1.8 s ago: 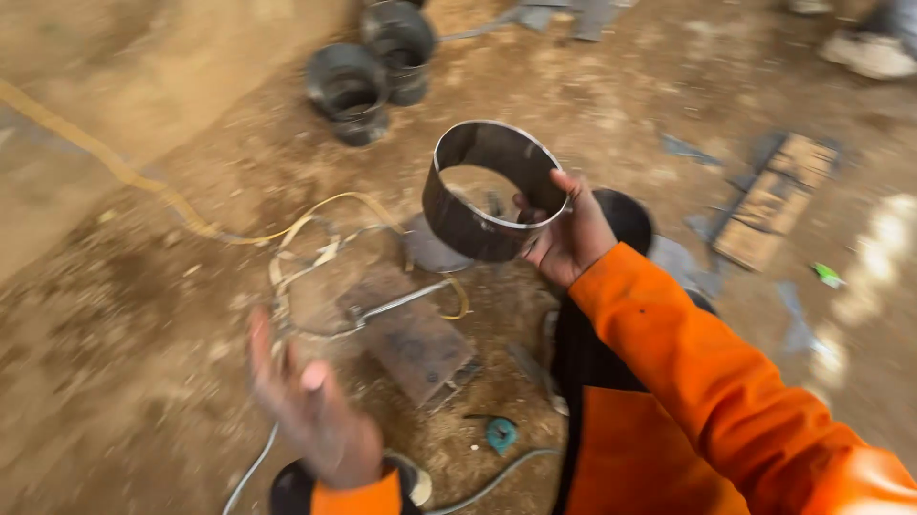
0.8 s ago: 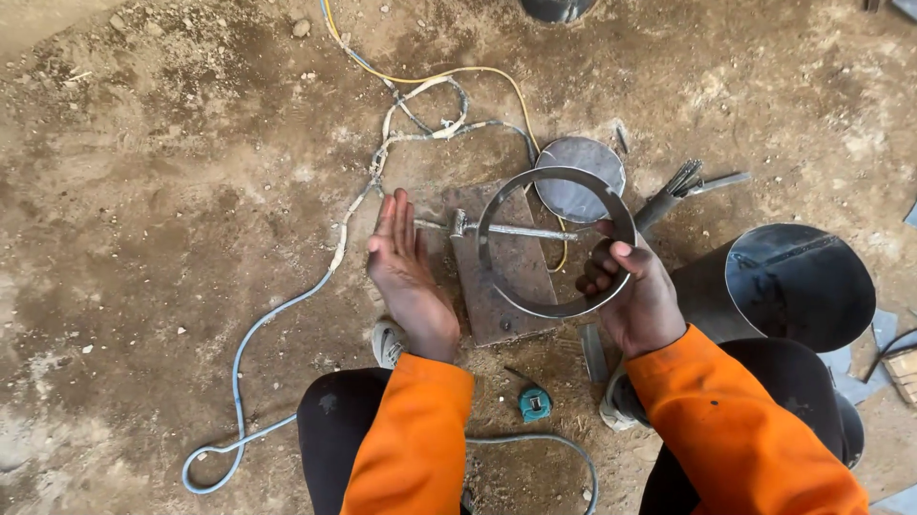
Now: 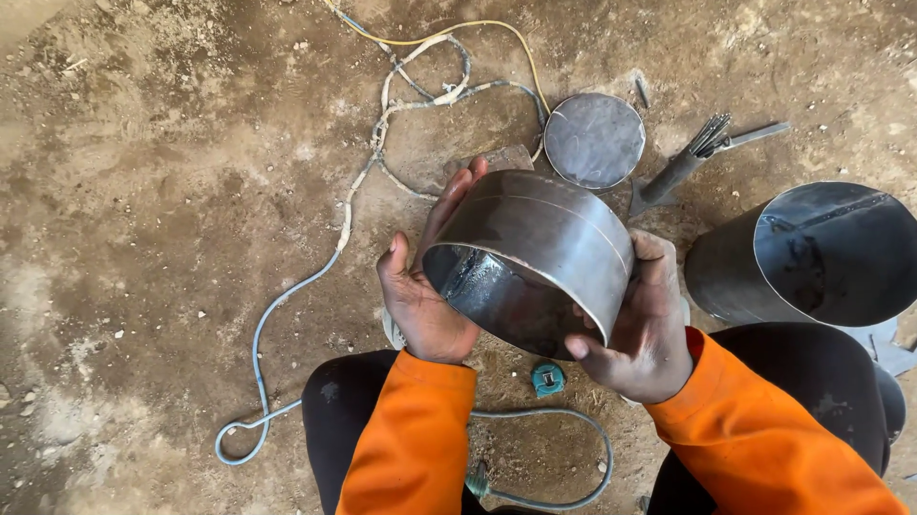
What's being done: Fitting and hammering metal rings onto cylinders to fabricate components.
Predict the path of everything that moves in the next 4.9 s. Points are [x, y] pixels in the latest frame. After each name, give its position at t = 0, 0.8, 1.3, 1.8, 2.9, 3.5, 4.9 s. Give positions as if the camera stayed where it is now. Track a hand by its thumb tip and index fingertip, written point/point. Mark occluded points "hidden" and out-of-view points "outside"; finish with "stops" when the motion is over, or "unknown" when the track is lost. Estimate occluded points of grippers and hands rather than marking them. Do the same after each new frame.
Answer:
short steel ring: [527, 263] [587, 194] [563, 261] [584, 248] [557, 243] [574, 259] [586, 242]
left hand: [396, 237]/[460, 172] [505, 237]/[521, 234] [460, 227]/[478, 259] [454, 242]/[508, 279] [470, 247]/[499, 286] [464, 231]/[503, 271] [481, 226]/[511, 284]
right hand: [570, 353]/[617, 239] [661, 221]/[588, 199] [630, 224]/[610, 255] [648, 230]/[639, 268] [638, 221]/[618, 273] [645, 220]/[642, 262] [656, 229]/[637, 269]

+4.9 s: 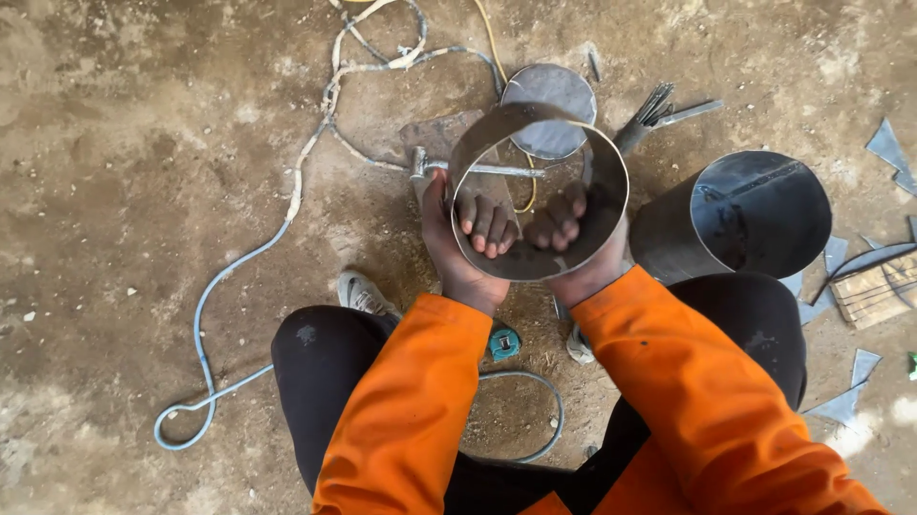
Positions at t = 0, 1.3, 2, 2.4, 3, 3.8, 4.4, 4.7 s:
short steel ring: [539, 192] [501, 215] [517, 227] [497, 266] [503, 250] [493, 260] [493, 217] [524, 223]
left hand: [436, 176]/[467, 233] [319, 160]/[312, 166] [406, 200]/[395, 200] [369, 221]/[360, 222] [408, 222]/[392, 217] [417, 224]/[401, 218] [460, 252]/[413, 210] [468, 312]/[463, 229]
right hand: [603, 180]/[585, 218] [523, 236]/[523, 235] [532, 244]/[534, 255] [510, 283]/[512, 284] [504, 264]/[503, 273] [497, 278]/[504, 287] [500, 251]/[509, 231] [533, 231]/[548, 189]

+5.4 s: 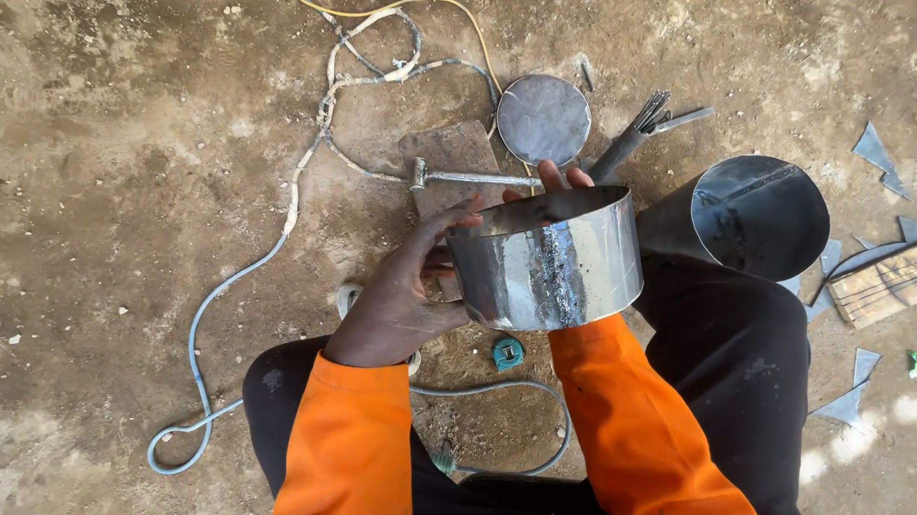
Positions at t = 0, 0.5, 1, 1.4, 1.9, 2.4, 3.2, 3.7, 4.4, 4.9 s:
short steel ring: [545, 257] [543, 246] [496, 200] [548, 195] [550, 179] [537, 191] [513, 196] [521, 177] [532, 175] [545, 197]
left hand: [497, 313]/[484, 217] [497, 309]/[485, 206] [466, 266]/[453, 204] [536, 273]/[509, 191] [539, 252]/[509, 180] [521, 238]/[493, 182] [511, 252]/[459, 184] [533, 243]/[478, 183] [520, 220]/[495, 199] [537, 234]/[515, 219]
right hand: [554, 222]/[528, 192] [491, 225]/[482, 215] [518, 224]/[522, 195] [557, 210]/[559, 194] [561, 210]/[555, 205] [534, 223]/[522, 229] [514, 229]/[500, 243] [516, 211]/[516, 227] [524, 208]/[496, 241] [530, 229]/[506, 253]

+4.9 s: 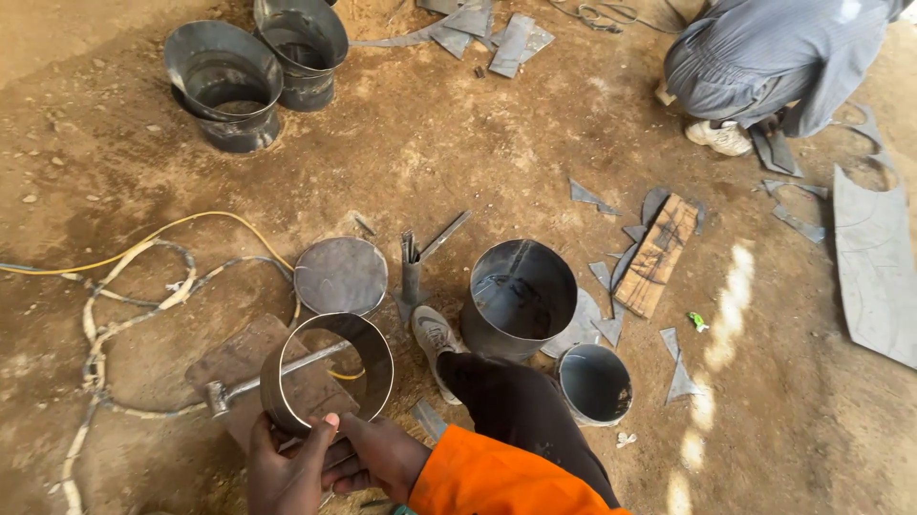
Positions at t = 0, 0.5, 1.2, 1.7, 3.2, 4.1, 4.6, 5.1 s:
short steel ring: [327, 373] [352, 352] [216, 384] [137, 435] [265, 420] [285, 402] stops
metal-handled hammer: [281, 372] [281, 372] [281, 372] [281, 372] [329, 438] [313, 446] [318, 435] [311, 429]
left hand: [330, 415]/[307, 408] [360, 404]/[334, 393] [199, 436]/[166, 427] [126, 441]/[72, 432] [262, 395]/[248, 391] [294, 372]/[247, 355] stops
right hand: [327, 409]/[314, 445] [364, 394]/[346, 418] [237, 435]/[251, 463] [317, 460]/[310, 435] [346, 451]/[371, 466] [329, 443]/[352, 456] [331, 431]/[344, 434] [317, 424]/[336, 430]

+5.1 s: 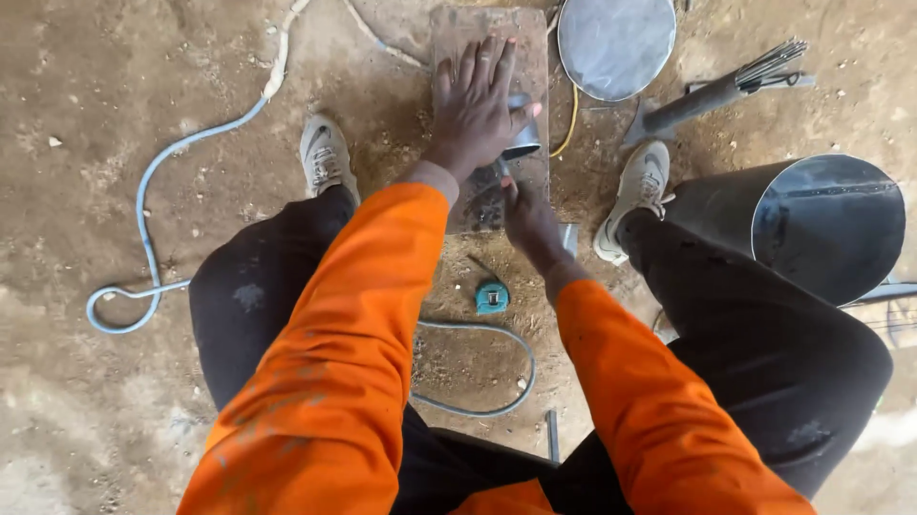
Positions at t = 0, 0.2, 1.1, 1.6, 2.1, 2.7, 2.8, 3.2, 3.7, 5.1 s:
short steel ring: [504, 129] [508, 133] [492, 146] [472, 127] [475, 381] [439, 355] [429, 361] [431, 334] [442, 192] [545, 169]
metal-handled hammer: [506, 180] [513, 182] [514, 239] [520, 236] hidden hidden hidden hidden [517, 246] [536, 190]
left hand: [543, 109]/[514, 44] [535, 113]/[508, 47] [511, 106]/[478, 76] [505, 115]/[447, 89] [558, 489]/[446, 312] [533, 454]/[386, 299] [531, 448]/[369, 313] [529, 391]/[364, 286] [310, 52]/[344, 157] [439, 83]/[460, 160]
right hand: [511, 180]/[511, 197] [514, 194]/[508, 209] [522, 272]/[525, 255] [516, 254]/[523, 278] [528, 319]/[536, 309] [519, 311]/[527, 311] [520, 303]/[529, 305] [516, 269]/[517, 286] [512, 233]/[516, 247] [701, 92]/[624, 136]

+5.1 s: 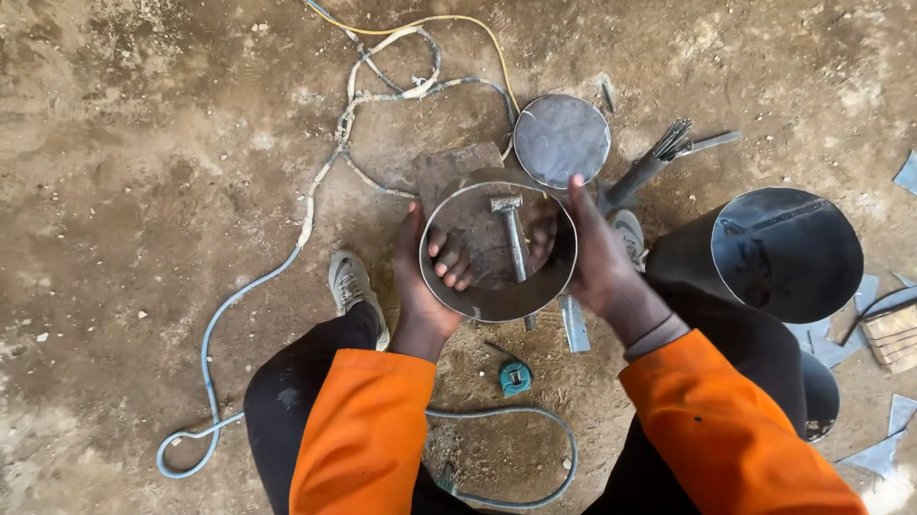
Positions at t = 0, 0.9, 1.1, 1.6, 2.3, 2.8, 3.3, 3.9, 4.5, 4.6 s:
short steel ring: [499, 246] [512, 277] [510, 265] [465, 248] [445, 253] [510, 232] [484, 165] [490, 159] [461, 163] [452, 172]
left hand: [409, 206]/[434, 254] [421, 225]/[443, 277] [423, 212]/[443, 264] [262, 157]/[293, 164] [322, 155]/[338, 166] [468, 227]/[459, 187] [447, 188]/[427, 168] [446, 182]/[426, 155] [399, 191]/[416, 187] [393, 192]/[420, 193]
right hand: [591, 171]/[551, 211] [579, 191]/[534, 216] [564, 184]/[540, 227] [454, 217]/[485, 238] [433, 222]/[457, 234] [543, 121]/[532, 165] [559, 151]/[543, 130] [533, 185]/[530, 131] [505, 186]/[491, 185] [498, 192]/[481, 201]

